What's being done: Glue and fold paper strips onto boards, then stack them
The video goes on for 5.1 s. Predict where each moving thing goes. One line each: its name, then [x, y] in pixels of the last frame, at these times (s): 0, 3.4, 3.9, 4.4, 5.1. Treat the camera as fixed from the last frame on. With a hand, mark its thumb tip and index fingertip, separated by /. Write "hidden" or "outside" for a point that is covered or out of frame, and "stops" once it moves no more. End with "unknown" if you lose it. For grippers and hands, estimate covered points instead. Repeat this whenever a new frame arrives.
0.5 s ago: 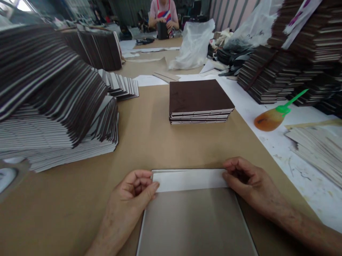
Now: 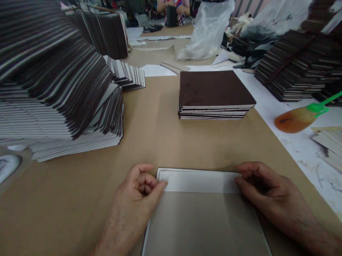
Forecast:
left hand: [165, 178]/[153, 168] [178, 224]/[188, 214] [179, 219]/[186, 213] [179, 220]/[185, 213] [171, 209]/[178, 192]
right hand: [238, 178]/[238, 173] [250, 191]/[234, 183] [246, 191]/[231, 182] [245, 192]/[231, 184] [254, 194]/[242, 190]

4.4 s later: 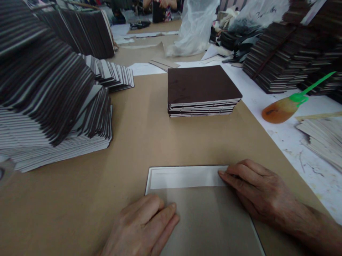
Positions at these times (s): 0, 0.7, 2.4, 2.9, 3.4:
white paper strip: [187, 178] [190, 178] [223, 212] [224, 38] [206, 63]
white board with beige lining: [200, 224] [200, 224] outside [218, 78] [204, 85]
left hand: [171, 217]/[177, 210] [165, 206]/[170, 189] unknown
right hand: [234, 184]/[221, 177] [242, 184]/[231, 182] [295, 253]/outside [262, 74]/[256, 52] [228, 79]/[228, 70]

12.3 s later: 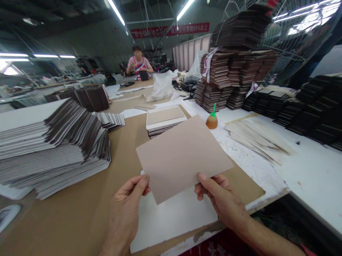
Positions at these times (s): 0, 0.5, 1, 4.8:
beige paper sheet: [183, 156] [166, 174] [170, 169] [168, 183]
right hand: [200, 175]/[199, 185] [216, 153]/[210, 142] [206, 156]/[201, 142] [195, 178]/[190, 169]

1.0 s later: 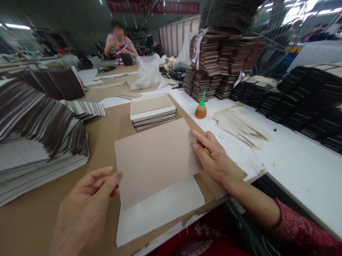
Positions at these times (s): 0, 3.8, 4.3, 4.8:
beige paper sheet: [158, 160] [156, 174] [157, 175] [156, 182]
right hand: [195, 145]/[190, 131] [184, 167]/[179, 159] [184, 168]/[181, 166] [183, 178]/[174, 174]

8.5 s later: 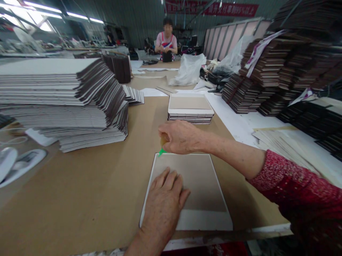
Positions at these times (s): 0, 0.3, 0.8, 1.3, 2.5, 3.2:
glue bottle with green nozzle: [165, 141] [165, 139] [165, 140] [164, 141] [182, 139] [213, 140]
right hand: [168, 144]/[166, 140] [168, 142]/[166, 138] [168, 141]/[165, 139] [167, 142]/[164, 138] [186, 141]/[183, 139] [216, 145]/[213, 140]

